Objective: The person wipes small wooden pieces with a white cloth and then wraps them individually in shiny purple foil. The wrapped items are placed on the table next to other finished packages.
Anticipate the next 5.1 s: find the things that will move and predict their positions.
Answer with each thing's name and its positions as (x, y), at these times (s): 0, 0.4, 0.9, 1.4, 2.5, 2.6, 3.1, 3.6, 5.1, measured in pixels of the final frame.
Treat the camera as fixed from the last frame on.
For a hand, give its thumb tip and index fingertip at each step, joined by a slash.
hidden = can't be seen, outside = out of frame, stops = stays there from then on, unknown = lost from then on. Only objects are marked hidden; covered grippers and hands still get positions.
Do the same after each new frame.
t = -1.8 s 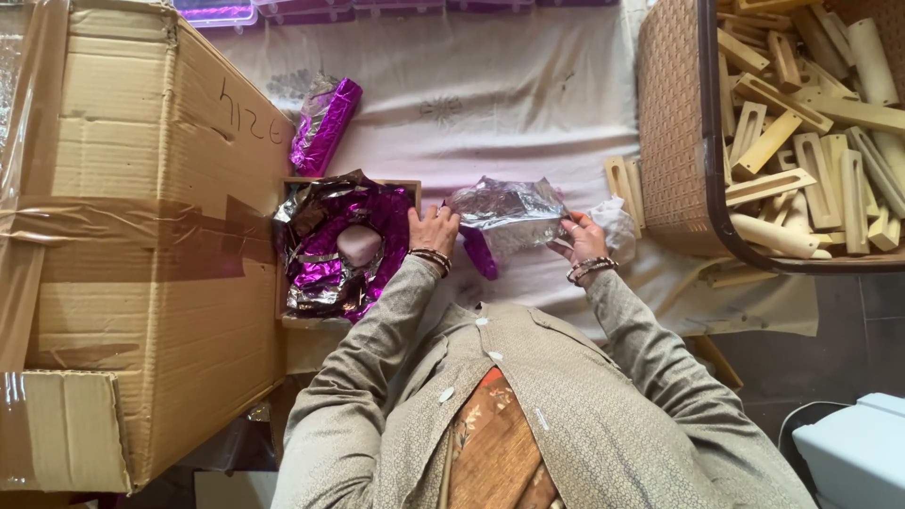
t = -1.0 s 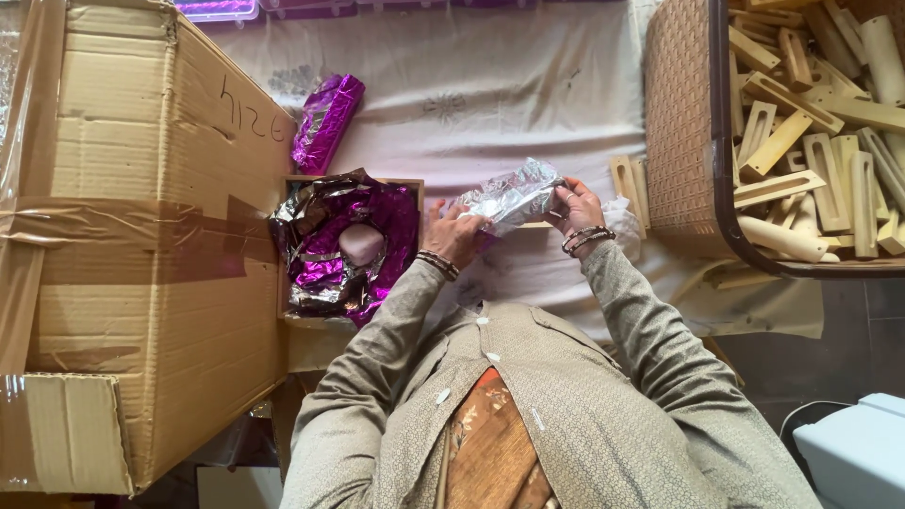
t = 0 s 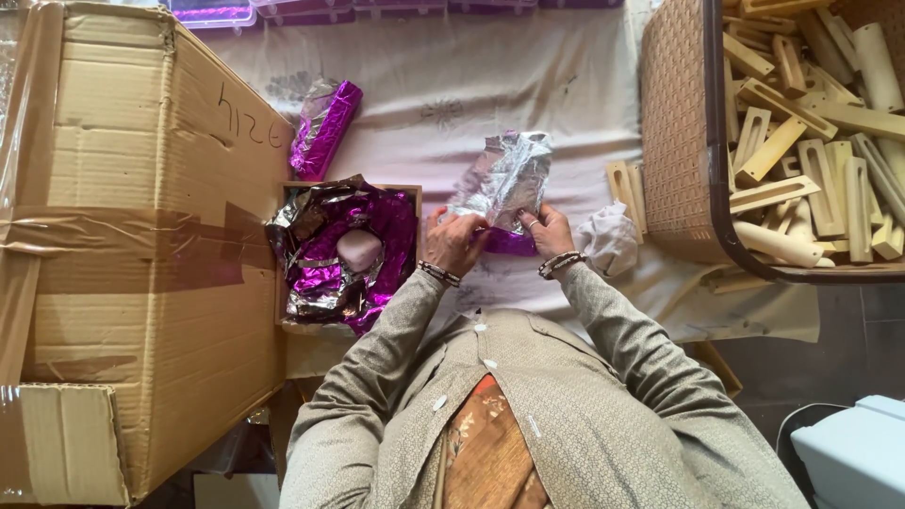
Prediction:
purple and silver foil sheet: (505, 184) (511, 180) (488, 202) (489, 217) (486, 239) (489, 231) (498, 247) (470, 209) (499, 190)
small pale wooden piece: hidden hidden (527, 211) (527, 211) (527, 211) (527, 211) (527, 211) hidden (494, 225)
left hand: (487, 229)/(485, 226) (488, 225)/(490, 223) (493, 235)/(491, 229) (480, 228)/(481, 227) (480, 237)/(485, 235) (481, 237)/(485, 235) (486, 248)/(483, 246) (492, 249)/(488, 248) (499, 281)/(505, 256)
right hand: (522, 216)/(519, 206) (509, 224)/(508, 218) (510, 227)/(507, 221) (507, 230)/(504, 221) (504, 231)/(509, 219) (513, 223)/(513, 218) (511, 225)/(506, 231) (507, 229)/(505, 210) (513, 241)/(512, 217)

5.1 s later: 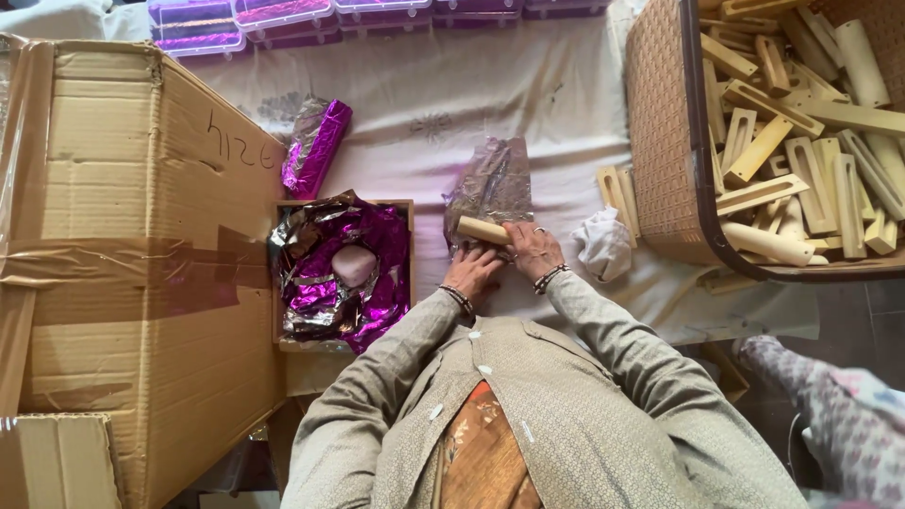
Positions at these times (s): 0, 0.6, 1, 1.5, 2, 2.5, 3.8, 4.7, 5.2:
purple and silver foil sheet: (491, 195) (485, 192) (487, 193) (506, 187) (503, 194) (496, 218) (503, 198) (504, 203) (502, 197)
left hand: (496, 286)/(500, 261) (476, 253)/(475, 221) (487, 278)/(478, 230) (498, 279)/(501, 240) (469, 260)/(470, 257) (479, 247)/(482, 229) (473, 222)/(471, 223) (479, 239)/(477, 215) (475, 237)/(474, 209)
right hand: (507, 245)/(504, 221) (520, 249)/(498, 229) (523, 244)/(523, 222) (517, 234)/(513, 210) (518, 242)/(504, 223) (519, 235)/(502, 223) (512, 229)/(508, 222) (521, 220)/(519, 213) (513, 232)/(499, 217)

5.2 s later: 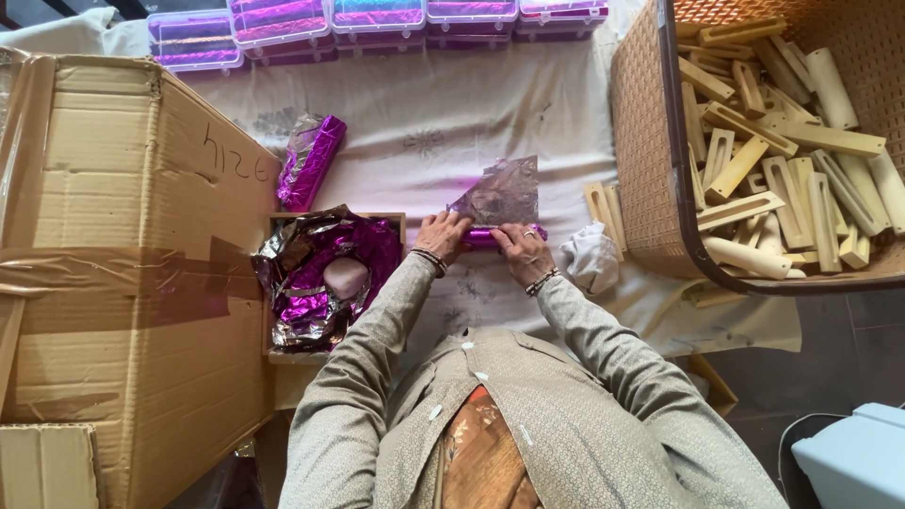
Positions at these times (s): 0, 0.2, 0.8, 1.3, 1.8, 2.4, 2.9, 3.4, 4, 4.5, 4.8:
purple and silver foil sheet: (498, 208) (497, 209) (496, 210) (495, 215) (493, 223) (493, 226) (492, 234) (492, 233) (489, 240) stops

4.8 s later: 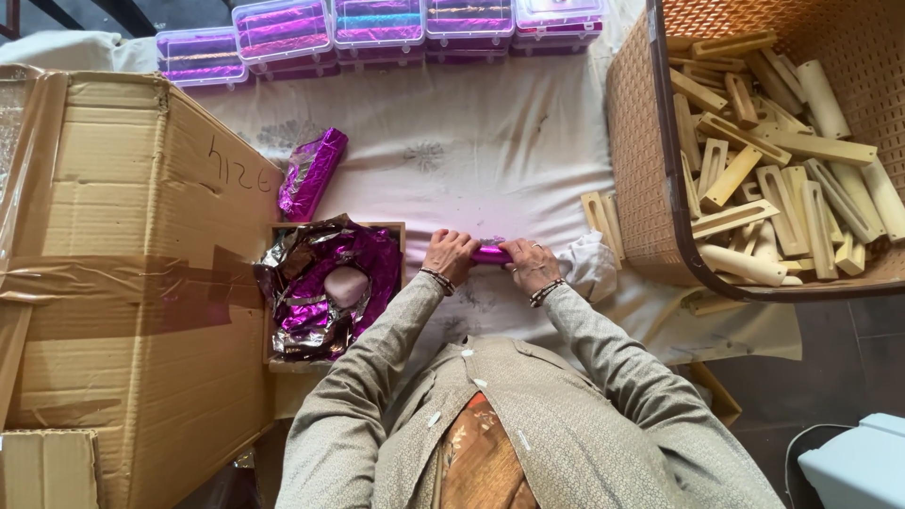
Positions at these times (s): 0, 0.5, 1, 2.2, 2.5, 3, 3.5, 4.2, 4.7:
purple and silver foil sheet: (491, 253) (488, 249) (488, 262) (468, 238) (516, 181) (582, 120) (585, 124) (588, 137) (588, 137)
left hand: (473, 256)/(474, 242) (469, 254)/(476, 236) (468, 260)/(473, 244) (473, 237)/(460, 234) (469, 253)/(466, 249) (467, 251)/(469, 248) stops
right hand: (507, 262)/(502, 242) (513, 251)/(502, 237) (508, 276)/(502, 250) (498, 271)/(500, 238) (538, 214)/(545, 196) (586, 154)/(598, 143) (584, 165)/(604, 145) (683, 169)/(688, 162) (684, 170)/(689, 157)

